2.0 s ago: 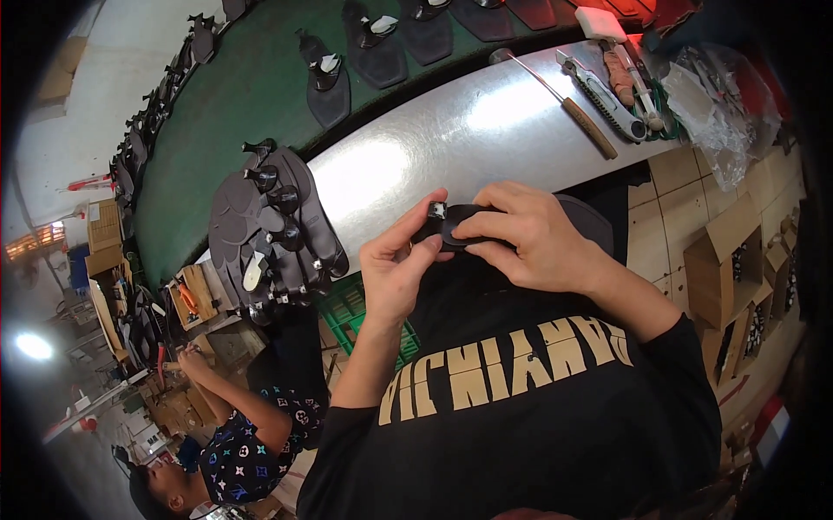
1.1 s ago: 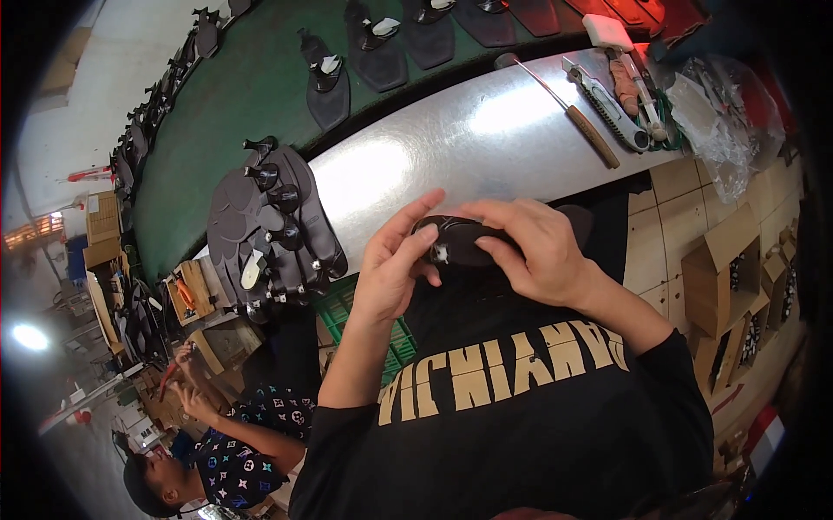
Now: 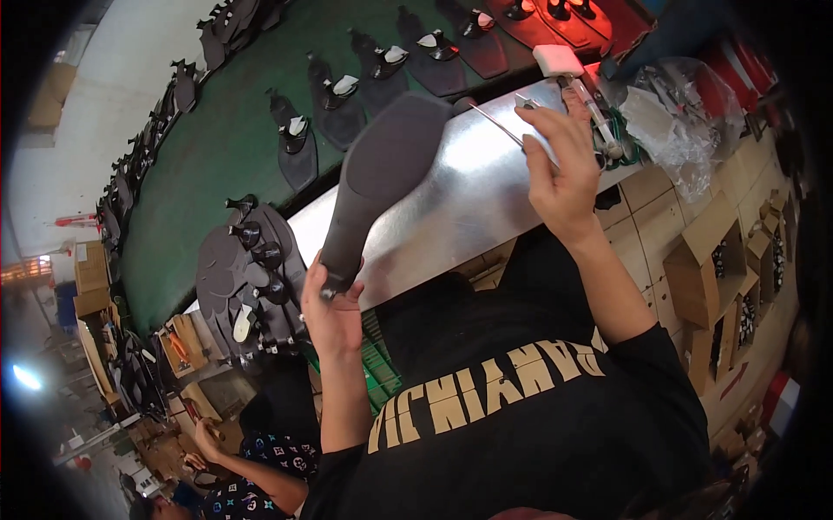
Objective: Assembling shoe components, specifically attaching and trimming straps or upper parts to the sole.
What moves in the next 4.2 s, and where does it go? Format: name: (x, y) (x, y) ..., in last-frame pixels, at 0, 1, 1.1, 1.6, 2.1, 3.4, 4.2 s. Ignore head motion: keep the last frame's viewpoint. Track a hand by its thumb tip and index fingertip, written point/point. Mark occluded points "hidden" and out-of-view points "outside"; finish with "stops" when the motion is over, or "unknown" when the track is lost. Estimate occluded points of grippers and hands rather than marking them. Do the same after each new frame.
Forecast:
black sole with attached heel: (377, 182) (435, 205) (441, 204) (424, 190) (341, 159) hidden hidden
black shoe sole: (297, 149) (297, 149) (297, 149) (297, 149) (297, 149) (333, 160) (459, 258)
glossy black heel: (294, 134) (294, 134) (294, 134) (294, 134) (294, 134) (297, 128) (400, 252)
wooden-handled knife: (518, 140) (421, 285) (423, 281) (413, 286) (385, 344) (528, 143) (528, 143)
left hand: (319, 269)/(327, 248) (348, 248)/(386, 248) (338, 252)/(386, 256) (318, 252)/(369, 253) (285, 244)/(321, 234) (298, 137)/(282, 132) (396, 267)/(387, 231)
right hand: (522, 144)/(521, 115) (442, 287)/(424, 257) (437, 283)/(421, 259) (439, 290)/(433, 281) (410, 343)/(405, 337) (473, 191)/(465, 164) (463, 286)/(444, 239)

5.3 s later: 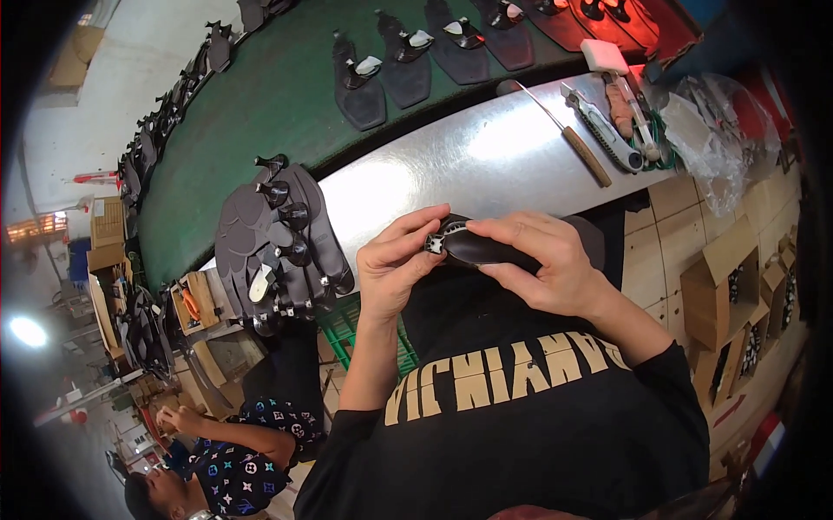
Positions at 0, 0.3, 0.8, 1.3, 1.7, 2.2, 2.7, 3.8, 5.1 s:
black shoe sole: (508, 248) (512, 255) (509, 256) (502, 260) (494, 243) (511, 248) (506, 257) (452, 170) (397, 135)
glossy black heel: (446, 235) (453, 243) (457, 240) (458, 237) (451, 233) (456, 260) (452, 273) (418, 242) (396, 251)
wooden-handled knife: (568, 134) (568, 134) (568, 134) (568, 134) (568, 134) (568, 134) (568, 134) (457, 249) (432, 251)
left hand: (439, 256)/(436, 223) (441, 266)/(449, 232) (449, 259)/(453, 219) (449, 250)/(455, 215) (447, 245)/(453, 209) (447, 236)/(469, 229) (458, 246)/(465, 246) (406, 208)/(425, 208) (342, 209)/(384, 216)
right hand: (494, 268)/(478, 226) (492, 267)/(477, 230) (488, 269)/(479, 249) (482, 279)/(479, 257) (480, 270)/(479, 257) (491, 256)/(503, 249) (488, 260)/(488, 251) (472, 256)/(451, 215) (452, 262)/(450, 258)

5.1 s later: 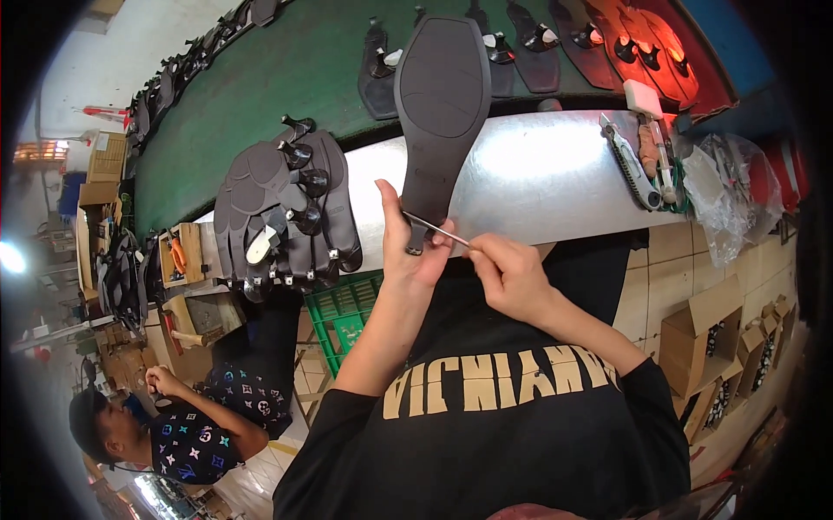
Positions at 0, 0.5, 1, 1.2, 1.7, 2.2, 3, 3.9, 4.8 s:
black shoe sole: (440, 123) (216, 211) (216, 235) (216, 235) hidden hidden hidden hidden hidden
black shoe sole: (379, 83) (379, 83) (379, 83) (364, 79) (557, 193) (520, 238) (515, 247) (526, 260) (517, 265)
glossy black heel: (418, 237) (211, 265) hidden hidden hidden hidden hidden hidden hidden
glossy black heel: (385, 62) (385, 62) (384, 67) (355, 59) (483, 208) (470, 219) (469, 223) (483, 238) (478, 233)
wooden-handled knife: (463, 242) (561, 158) (607, 138) (629, 150) stops
left hand: (372, 183)/(414, 199) (181, 265)/(176, 272) (387, 74)/(362, 64) (352, 62)/(341, 54) (474, 215)/(474, 189) (460, 227)/(461, 194) (461, 240)/(464, 203) (463, 255)/(481, 222) (466, 248)/(477, 213)
right hand: (473, 258)/(472, 254) (558, 184)/(552, 167) (603, 178)/(601, 146) (596, 182)/(599, 149) (566, 196)/(569, 166) (525, 265)/(534, 208) (525, 268)/(521, 220) (517, 265)/(507, 222) (502, 280)/(507, 261)

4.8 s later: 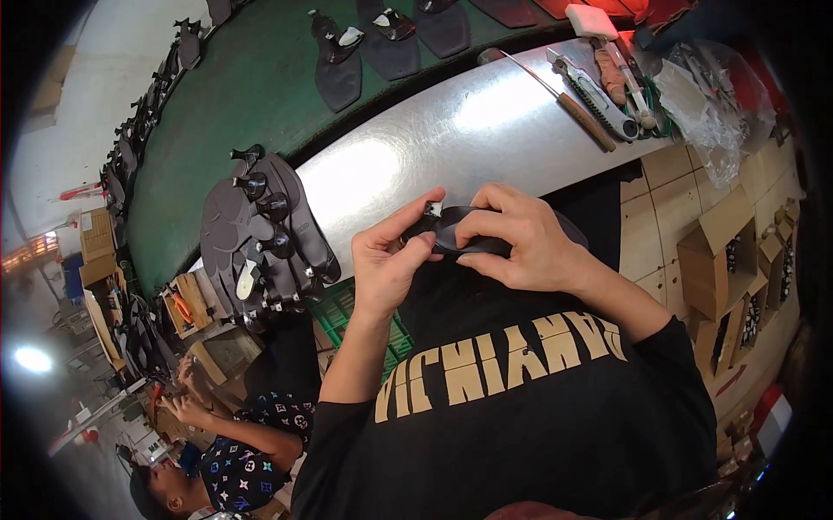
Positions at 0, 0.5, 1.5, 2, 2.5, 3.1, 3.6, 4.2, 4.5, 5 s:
black shoe sole: (492, 237) (490, 234) (421, 147) (431, 146) (457, 140) (471, 167) (443, 143) (358, 143) (386, 147) (358, 182)
glossy black heel: (433, 220) (430, 242) (325, 250) (400, 230) (421, 229) (395, 246) (379, 238) (409, 224) (418, 218) (447, 204)
wooden-handled knife: (564, 101) (564, 101) (564, 101) (529, 115) (463, 218) (453, 235) (427, 283) (426, 291) (425, 250) (468, 224)
left hand: (429, 236)/(431, 196) (418, 219)/(432, 193) (319, 234)/(315, 205) (382, 198)/(402, 190) (402, 188)/(423, 191) (327, 229)/(399, 220) (308, 208)/(374, 213) (359, 186)/(392, 196) (360, 193)/(406, 170) (436, 217)/(415, 167)
right hand: (474, 261)/(472, 240) (473, 240)/(475, 220) (519, 100)/(524, 66) (548, 127)/(536, 111) (474, 226)/(454, 191) (465, 244)/(448, 235) (457, 281)/(452, 275) (450, 292)/(454, 290) (446, 249)/(417, 216) (472, 221)/(446, 186)

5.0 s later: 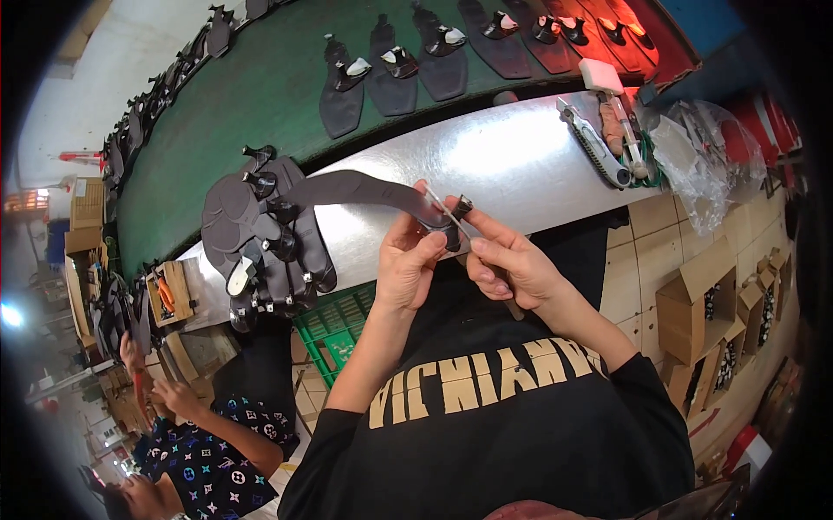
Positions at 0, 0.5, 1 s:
black shoe sole: (371, 194) (355, 196) (210, 248)
wooden-handled knife: (474, 243) (468, 222) (538, 133)
left hand: (442, 235)/(427, 187) (438, 245)/(413, 189) (193, 275)/(168, 279)
right hand: (475, 243)/(453, 208) (475, 228)/(446, 215) (547, 160)/(539, 132)

